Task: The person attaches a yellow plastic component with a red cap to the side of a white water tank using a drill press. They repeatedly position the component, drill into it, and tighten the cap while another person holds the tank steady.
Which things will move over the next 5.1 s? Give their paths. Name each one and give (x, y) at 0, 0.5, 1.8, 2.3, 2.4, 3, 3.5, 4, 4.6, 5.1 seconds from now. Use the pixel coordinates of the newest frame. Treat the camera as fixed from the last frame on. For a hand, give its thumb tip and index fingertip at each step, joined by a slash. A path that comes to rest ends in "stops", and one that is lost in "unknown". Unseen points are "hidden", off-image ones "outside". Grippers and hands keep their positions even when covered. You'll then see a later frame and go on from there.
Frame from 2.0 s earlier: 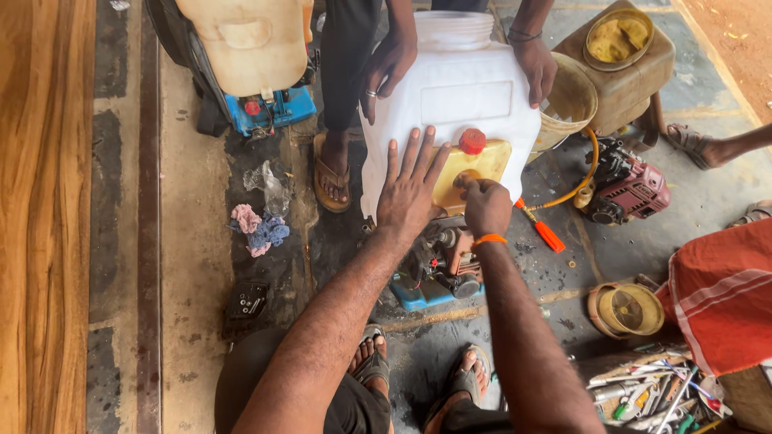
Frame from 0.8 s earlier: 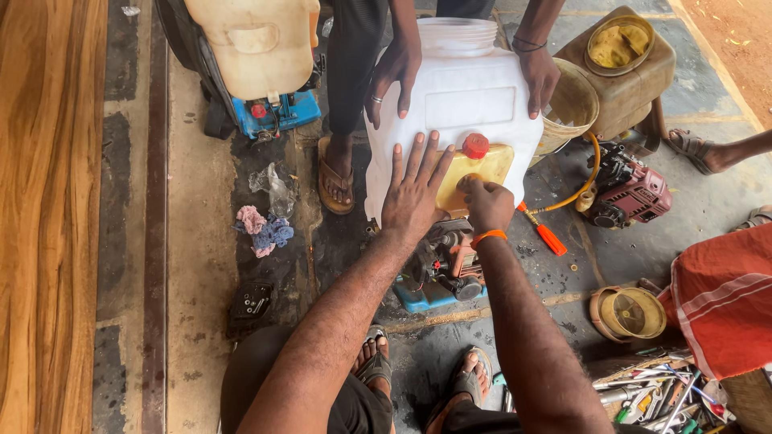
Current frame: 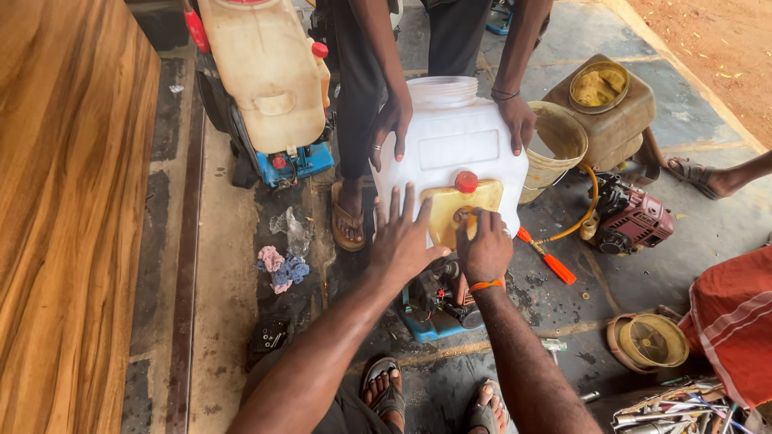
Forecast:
white plastic sprayer tank: (449, 163) (449, 163) (449, 163) (449, 163) (449, 163) (449, 163) (449, 163) (449, 163) (486, 238) (492, 248)
small yellow tank with red cap: (463, 211) (463, 211) (463, 211) (463, 211) (463, 211) (463, 211) (463, 211) (463, 211) (485, 313) (482, 314)
pink and blue rag: hidden hidden hidden hidden hidden outside (644, 417) (463, 352) (548, 413) (548, 413)
left hand: (448, 255)/(426, 195) (435, 264)/(396, 232) (328, 395)/(332, 391) (336, 421)/(335, 419) (332, 419)/(331, 421) (276, 311)/(280, 320) (407, 291)/(416, 274) (458, 335)/(476, 346) (449, 331)/(439, 338) (554, 239)/(528, 197)

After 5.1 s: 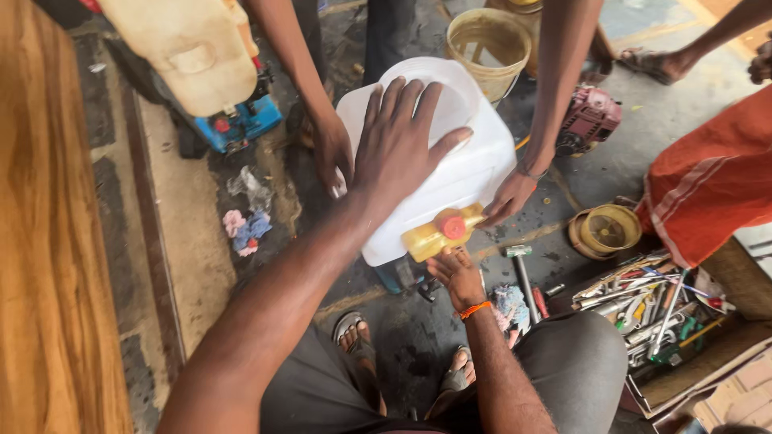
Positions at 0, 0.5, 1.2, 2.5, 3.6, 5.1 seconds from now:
small yellow tank with red cap: (443, 234) (445, 233) (452, 245) (457, 237) (464, 231) (449, 236)
left hand: (464, 133)/(434, 96) (463, 149)/(430, 126) (333, 158)/(326, 163) (391, 180)/(356, 142) (385, 192)/(354, 186) (428, 259)/(361, 237)
right hand: (446, 245)/(439, 243) (444, 241)/(434, 237) (452, 249)/(438, 246) (456, 243)/(445, 246) (474, 231)/(444, 246) (484, 298)/(511, 292)

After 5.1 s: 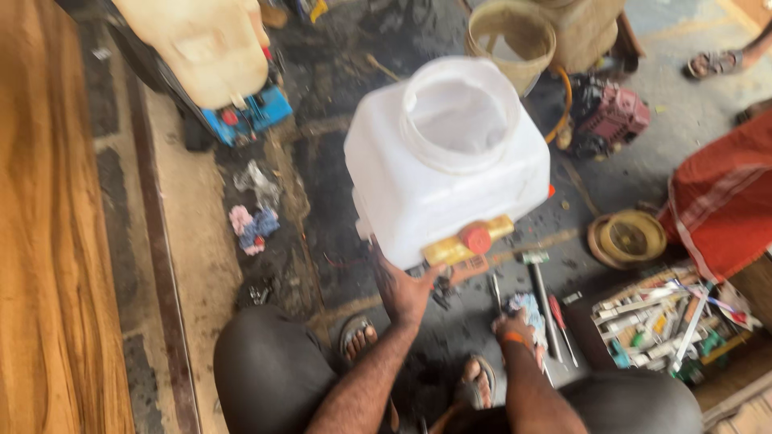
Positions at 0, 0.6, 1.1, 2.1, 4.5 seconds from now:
pink and blue rag: (525, 313) (476, 332) (467, 312) (448, 271) (509, 293)
right hand: (498, 306)/(527, 300) (473, 306)/(488, 298) (460, 290)/(470, 295) (442, 279)/(451, 265) unknown

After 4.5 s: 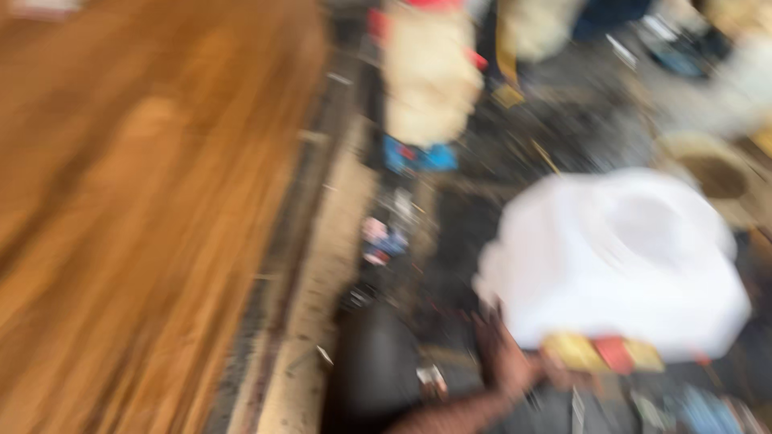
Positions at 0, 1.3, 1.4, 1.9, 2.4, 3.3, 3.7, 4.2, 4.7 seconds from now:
white plastic sprayer tank: (615, 265) (607, 266) (604, 264) (592, 247) (590, 224) (586, 211) (597, 214) (608, 221) (605, 221)
small yellow tank with red cap: (601, 353) (588, 356) (587, 353) (576, 338) (594, 307) (569, 283) (567, 282) (568, 282) (561, 274)
left hand: (560, 354)/(496, 295) (555, 362)/(494, 302) (555, 362)/(494, 301) (560, 354)/(497, 293) (567, 317)/(499, 262) (555, 295)/(494, 248) (557, 296)/(493, 241) (565, 282)/(504, 219) (624, 223)/(616, 133)

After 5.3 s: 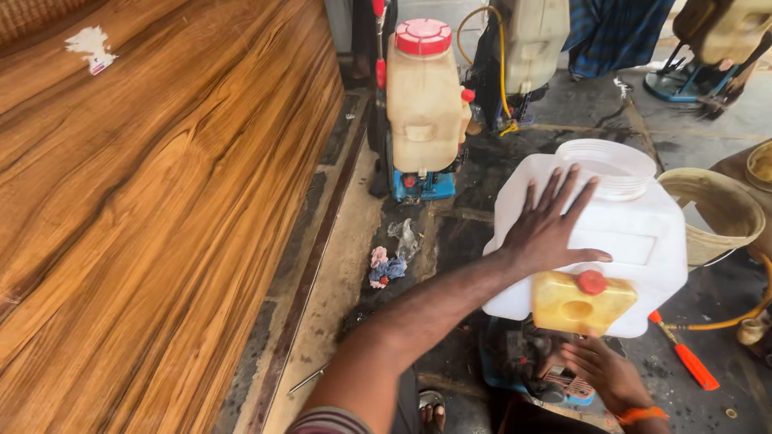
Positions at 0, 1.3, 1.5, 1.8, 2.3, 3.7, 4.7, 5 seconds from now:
white plastic sprayer tank: (591, 241) (563, 234) (556, 233) (574, 232) (581, 242) stops
small red screw knob: hidden hidden hidden hidden hidden (540, 363) (564, 300) (564, 299)
left hand: (602, 263)/(590, 181) (551, 257)/(557, 265) (568, 271)/(572, 283) (553, 270)/(558, 285) (453, 133)/(475, 141) (526, 357)/(522, 367) (446, 229)/(440, 222) (441, 231)/(435, 227)

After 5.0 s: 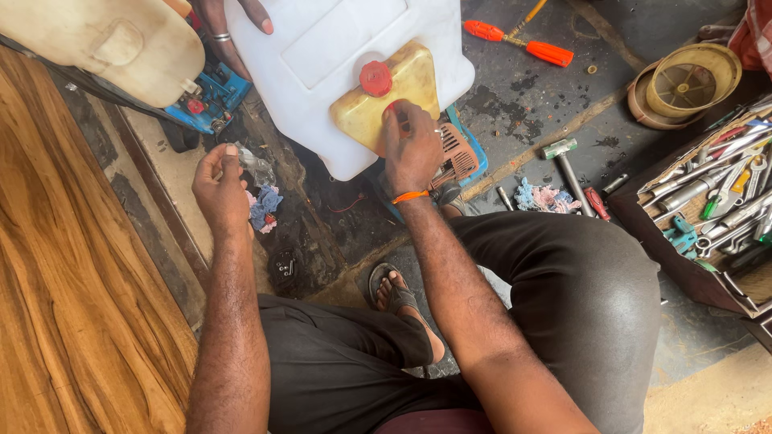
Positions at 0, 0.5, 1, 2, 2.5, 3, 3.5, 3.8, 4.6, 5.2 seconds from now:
small red screw knob: (391, 111) (396, 108) (408, 106) (421, 101) (417, 105) (423, 100) (419, 102) (417, 101) (397, 111) (390, 107)
left hand: (230, 152)/(228, 149) (241, 146)/(239, 144) (290, 114)/(278, 106) (277, 112)/(271, 105) (283, 109)/(275, 102) (298, 114)/(288, 106) (322, 123)/(313, 113) (394, 128)/(413, 139) (368, 72)/(295, 4) (341, 44)/outside
right hand: (387, 115)/(397, 109) (398, 106)/(405, 109) (405, 103)/(419, 111) (415, 104)/(429, 108) (413, 95)/(409, 102) (422, 87)/(414, 102) (418, 91)/(410, 105) (417, 92)/(413, 106) (392, 114)/(399, 109) (387, 111)/(394, 111)

